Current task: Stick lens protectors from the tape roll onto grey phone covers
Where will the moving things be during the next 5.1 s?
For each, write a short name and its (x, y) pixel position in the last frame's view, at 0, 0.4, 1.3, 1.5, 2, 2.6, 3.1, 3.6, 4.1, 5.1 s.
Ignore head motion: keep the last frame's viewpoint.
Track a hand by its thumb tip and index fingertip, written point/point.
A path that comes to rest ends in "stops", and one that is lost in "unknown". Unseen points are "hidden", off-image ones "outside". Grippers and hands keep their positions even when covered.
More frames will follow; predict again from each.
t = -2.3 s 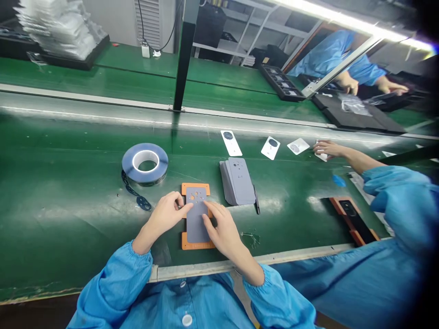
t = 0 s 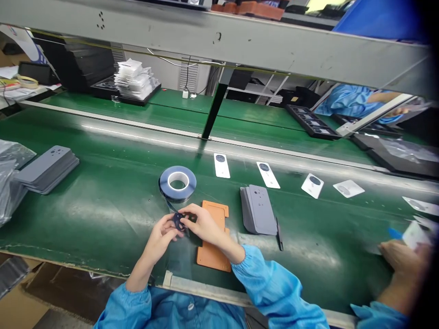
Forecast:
grey phone cover with white inside: (262, 209) (262, 209) (262, 209) (262, 209) (262, 209) (262, 209) (262, 209) (271, 206) (224, 229) (215, 238)
round black lens protector: (181, 220) (211, 216) (215, 216) (214, 216) (216, 216) (216, 215) (215, 216) (215, 216) (215, 216) hidden
blue tape roll: (178, 184) (182, 172) stops
left hand: (180, 227)/(179, 216) (183, 198)/(183, 205) (206, 216)/(203, 215) (208, 215)/(203, 215) (208, 216)/(203, 216) (209, 218)/(203, 218) (205, 221)/(203, 219) (204, 220)/(202, 219) (212, 223)/(204, 221) (208, 241)/(203, 232)
right hand: (183, 218)/(178, 213) (216, 217)/(216, 222) (220, 217)/(219, 209) (220, 217)/(219, 210) (223, 216)/(225, 211) (223, 216)/(225, 211) (244, 209)/(241, 201) (267, 192)/(271, 183) (228, 214)/(227, 204) (211, 235)/(207, 218)

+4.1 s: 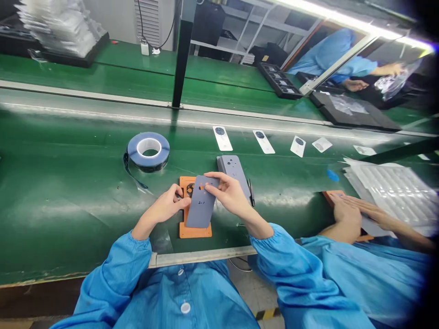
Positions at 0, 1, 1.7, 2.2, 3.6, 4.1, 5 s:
grey phone cover with white inside: (202, 202) (196, 209) (197, 198) (179, 196) (222, 130) stops
round black lens protector: (191, 190) hidden hidden (178, 178) (220, 123) stops
round black lens protector: hidden hidden hidden hidden (151, 187) (194, 187) (194, 183)
left hand: (190, 198)/(183, 197) (189, 215)/(183, 208) (183, 186)/(181, 188) (177, 180)/(179, 184) (146, 170)/(142, 180) (183, 185)/(180, 187) (186, 184)/(181, 186)
right hand: (205, 186)/(203, 176) (192, 208)/(186, 193) (205, 200)/(201, 188) (191, 207)/(189, 194) (160, 182)/(157, 183) (199, 185)/(197, 177) (198, 182)/(197, 175)

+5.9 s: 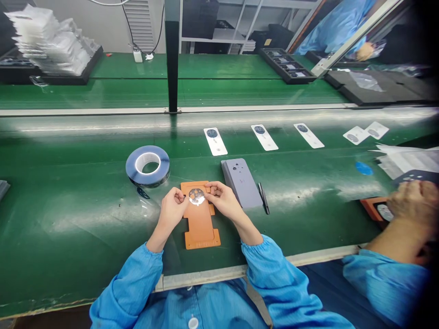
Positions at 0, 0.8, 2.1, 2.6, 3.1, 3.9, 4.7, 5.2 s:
grey phone cover with white inside: (244, 183) (248, 179) (199, 214) (200, 214) (189, 216) (202, 144) (207, 140) (207, 140)
round black lens protector: (196, 196) (195, 198) hidden hidden (186, 196) (200, 135) (204, 132) (204, 132)
left hand: (188, 198)/(183, 200) (188, 200)/(183, 202) (193, 216)/(184, 192) (193, 215)/(184, 192) (182, 198)/(186, 202) (140, 191)/(129, 185) (145, 188)/(150, 196) (148, 190)/(156, 199)
right hand: (204, 195)/(204, 188) (245, 162)/(246, 152) (195, 211)/(187, 198) (203, 208)/(199, 196) (203, 221)/(196, 206) (207, 148)/(206, 141) (159, 196)/(155, 190) (154, 205)/(148, 196)

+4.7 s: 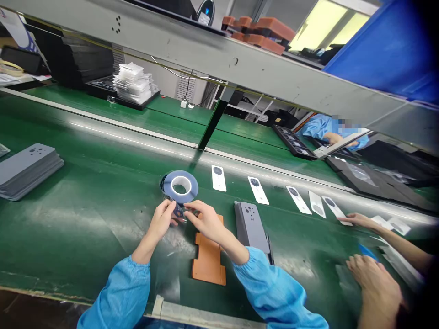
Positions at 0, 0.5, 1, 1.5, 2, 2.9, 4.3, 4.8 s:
grey phone cover with white inside: (253, 227) (253, 227) (253, 227) (253, 227) (253, 227) (253, 227) (254, 227) (233, 241)
round black lens protector: (178, 210) (181, 215) (211, 229) (215, 225) (213, 224) stops
left hand: (178, 201)/(176, 210) (179, 204)/(179, 214) (158, 200)/(160, 208) (195, 215)/(188, 218) (205, 224)/(202, 223) (205, 224)/(202, 223) (201, 227)/(201, 225) (211, 232)/(202, 217)
right hand: (186, 212)/(182, 206) (179, 219)/(177, 209) (215, 232)/(211, 234) (219, 231)/(215, 217) (220, 226)/(214, 219) (220, 225)/(218, 220) (250, 212)/(250, 200) (242, 225)/(239, 214)

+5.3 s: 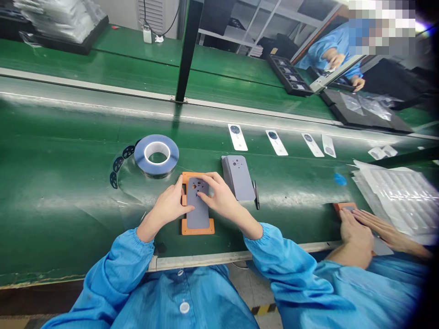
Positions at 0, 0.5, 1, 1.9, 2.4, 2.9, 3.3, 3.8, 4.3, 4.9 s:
grey phone cover with white inside: (198, 203) (197, 204) (199, 204) (206, 135) (216, 136) stops
round black lens protector: hidden hidden hidden hidden hidden hidden (147, 211) (199, 188) (198, 185) (198, 184)
blue tape roll: (156, 154) (156, 154) (156, 154) (156, 154) (156, 154) (146, 150) (139, 154) stops
left hand: (194, 209)/(188, 178) (191, 206)/(187, 177) (192, 188)/(188, 190) unknown
right hand: (201, 191)/(195, 178) (197, 198)/(187, 185) (206, 209)/(204, 195) (209, 139)/(211, 132) (179, 165)/(183, 168) (160, 173)/(162, 166) (154, 205)/(146, 201) (203, 189)/(203, 188) (204, 184)/(202, 177) (204, 184)/(202, 178)

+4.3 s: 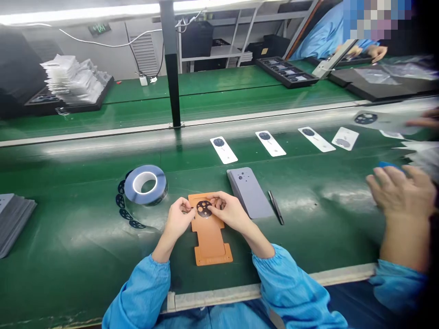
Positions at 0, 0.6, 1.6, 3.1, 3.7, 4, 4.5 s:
round black lens protector: (204, 208) (204, 207) (203, 209) hidden hidden hidden (184, 209)
left hand: (196, 210)/(189, 210) (196, 210)/(190, 211) (195, 212)/(190, 213) (199, 229)/(194, 202) (198, 226)/(194, 202) (190, 209)/(189, 213) (179, 202)/(184, 204)
right hand: (210, 207)/(207, 199) (211, 206)/(207, 200) (222, 206)/(218, 198) (206, 219)/(201, 201) (206, 224)/(199, 213) (213, 238)/(210, 216) (198, 230)/(195, 209)

